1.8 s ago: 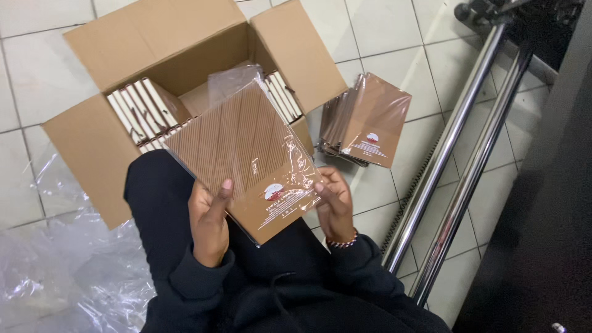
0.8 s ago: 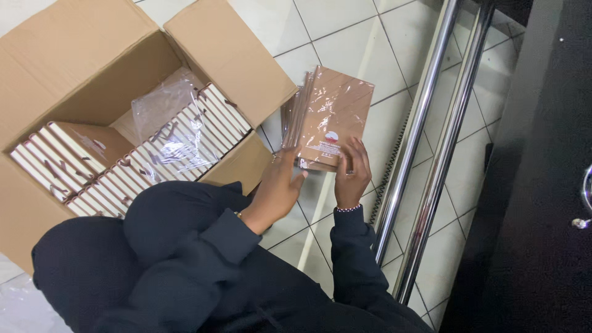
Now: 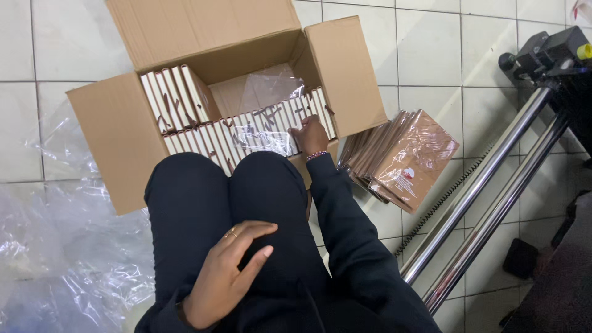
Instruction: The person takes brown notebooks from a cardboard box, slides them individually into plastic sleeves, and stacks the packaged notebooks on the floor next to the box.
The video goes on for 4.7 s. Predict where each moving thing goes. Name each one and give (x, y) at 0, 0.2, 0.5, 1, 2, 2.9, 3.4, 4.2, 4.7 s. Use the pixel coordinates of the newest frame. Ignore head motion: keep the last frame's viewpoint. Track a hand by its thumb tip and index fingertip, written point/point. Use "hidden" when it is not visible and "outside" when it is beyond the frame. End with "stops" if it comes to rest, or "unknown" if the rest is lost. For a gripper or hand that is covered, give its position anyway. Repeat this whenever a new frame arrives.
clear plastic sleeve: (270, 111) (270, 111) (265, 108) (278, 69) (201, 213) (223, 253) (225, 244) (177, 235) (176, 243)
left hand: (270, 248)/(277, 229) (257, 220)/(267, 216) (250, 218)/(260, 215) (244, 213)/(235, 186) (219, 251)/(237, 247) (209, 208)/(226, 188) (209, 201)/(227, 180) (225, 277)/(214, 253) (182, 279)/(124, 270)
right hand: (289, 130)/(305, 125) (284, 131)/(302, 124) (282, 96)/(305, 69) (322, 74)/(329, 61) (286, 264)/(289, 226) (283, 250)/(280, 250) (260, 270)/(265, 253) (236, 300)/(232, 285) (216, 303)/(225, 286)

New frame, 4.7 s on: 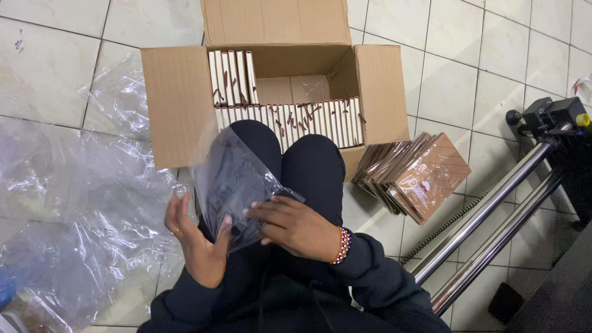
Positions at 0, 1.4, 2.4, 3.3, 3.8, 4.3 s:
brown notebook with white logo: (252, 77) (267, 84) (284, 201) (287, 206) (286, 227) (332, 232)
clear plastic sleeve: (236, 183) (238, 186) (84, 193) (282, 160) (264, 148) (265, 143)
left hand: (228, 220)/(184, 197) (212, 211)/(197, 196) (48, 221)/outside (260, 219)/(271, 212) (253, 192)/(257, 185) (276, 191)/(278, 184)
right hand: (260, 243)/(266, 233) (262, 83)/(270, 80) (275, 275)/(268, 256) (286, 223)/(293, 181) (307, 222)/(305, 195) (377, 237)/(377, 210)

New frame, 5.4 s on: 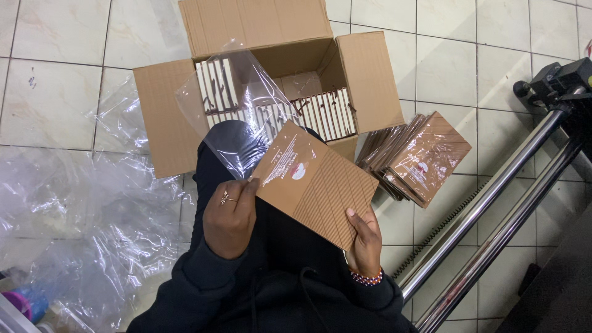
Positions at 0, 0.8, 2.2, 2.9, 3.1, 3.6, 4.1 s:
brown notebook with white logo: (315, 185) (293, 180) (268, 174) (269, 158) (273, 160) (355, 138) (297, 171)
clear plastic sleeve: (245, 120) (249, 109) (252, 156) (270, 158) (274, 160) (355, 138) (297, 171)
left hand: (251, 184)/(254, 179) (270, 184)/(272, 181) (305, 211)/(303, 198) (310, 221)/(313, 218) (314, 224)/(316, 220) (325, 230)/(324, 231) (279, 238)/(275, 232)
right hand: (352, 211)/(354, 193) (312, 220)/(326, 203) (296, 226)/(292, 238) (307, 207)/(309, 196) (316, 207)/(312, 212) (324, 208)/(340, 201) (285, 230)/(279, 224)

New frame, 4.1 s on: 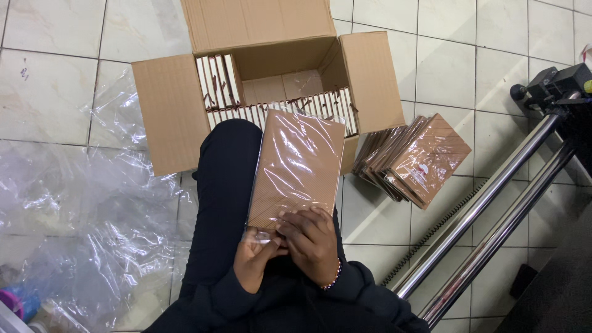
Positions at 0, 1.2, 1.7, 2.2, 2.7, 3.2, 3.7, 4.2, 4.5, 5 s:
brown notebook with white logo: (297, 173) (289, 161) (284, 160) (268, 165) (269, 165) (274, 157) (279, 152) stops
clear plastic sleeve: (297, 173) (289, 163) (284, 163) (267, 168) (269, 166) (274, 157) (279, 152) stops
left hand: (278, 240)/(273, 233) (287, 227)/(289, 224) (293, 226)/(296, 226) (279, 236)/(291, 236) (247, 230)/(244, 231) (240, 206)/(238, 215) (237, 197)/(230, 200) (267, 219)/(294, 200) (260, 211)/(260, 184) (262, 210)/(257, 182)
right hand: (285, 233)/(279, 227) (280, 223)/(278, 217) (306, 210)/(324, 192) (305, 236)/(302, 227) (313, 219)/(312, 219) (312, 203)/(316, 214) (314, 198)/(318, 209) (317, 199)/(317, 206) (323, 200)/(319, 200) (292, 220)/(313, 185)

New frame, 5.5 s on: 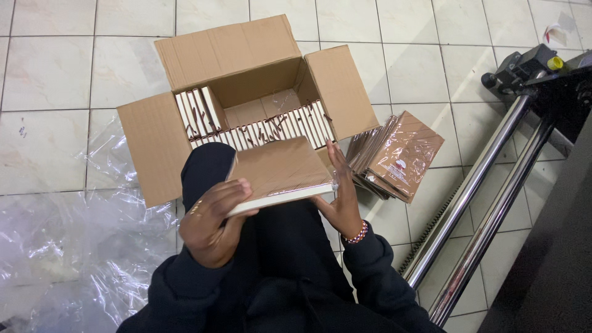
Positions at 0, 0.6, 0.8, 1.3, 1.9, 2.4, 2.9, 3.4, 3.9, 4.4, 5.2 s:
brown notebook with white logo: (279, 174) (346, 142) (396, 145) (416, 145) (413, 145) stops
clear plastic sleeve: (279, 174) (346, 142) (396, 145) (416, 145) (413, 145) stops
clear plastic sleeve: hidden hidden hidden hidden hidden hidden hidden (109, 316) (96, 302) (89, 233) (263, 193)
bunch of clear plastic sleeves: hidden hidden hidden hidden hidden hidden hidden (114, 314) (100, 300) (114, 209) (251, 221)
left hand: (261, 207)/(250, 195) (334, 162)/(328, 147) (345, 191)/(348, 181) (350, 193)/(352, 181) (350, 195)/(350, 184) (338, 169)/(338, 158) (144, 217)/(102, 216) (167, 289)/(117, 312) (104, 292)/(75, 300) (24, 287)/(27, 289) (210, 235)/(180, 207)
right hand: (302, 192)/(329, 148) (377, 184)/(366, 176) (413, 184)/(400, 180) (415, 179)/(434, 174) (378, 171)/(397, 155) (324, 185)/(322, 165) (304, 169)/(294, 156) (291, 176)/(285, 160) (291, 175)/(288, 156) (283, 185)/(287, 156) (368, 262)/(347, 162)

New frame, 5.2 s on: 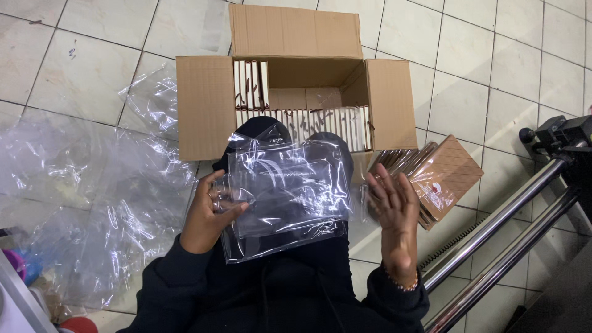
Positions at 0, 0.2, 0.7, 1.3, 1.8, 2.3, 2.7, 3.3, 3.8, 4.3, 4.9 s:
brown notebook with white logo: (265, 84) (265, 84) (265, 84) (265, 84) (265, 84) (265, 84) (264, 84) (282, 89) (467, 98) (454, 237) (313, 228)
clear plastic sleeve: (301, 180) (303, 179) (334, 150) (314, 186) (330, 174) (252, 131) (168, 96) (174, 106) (137, 93) (185, 83) (255, 120)
left hand: (243, 205)/(219, 170) (256, 218)/(211, 163) (240, 210)/(199, 146) (238, 145)/(246, 154) (260, 196)/(262, 177) (175, 140)/(182, 143) (112, 130)/(126, 139) (115, 136)/(128, 142) (64, 148)/(79, 153) (182, 135)/(181, 126) (261, 139)/(256, 136)
right hand: (413, 275)/(403, 174) (342, 206)/(395, 164) (398, 185)/(417, 169) (388, 197)/(390, 188) (410, 179)/(408, 171) (334, 68)/(316, 59) (275, 87)/(257, 86) (287, 88)/(287, 88) (519, 125)/(514, 133) (439, 207)/(418, 191) (360, 224)/(363, 195)

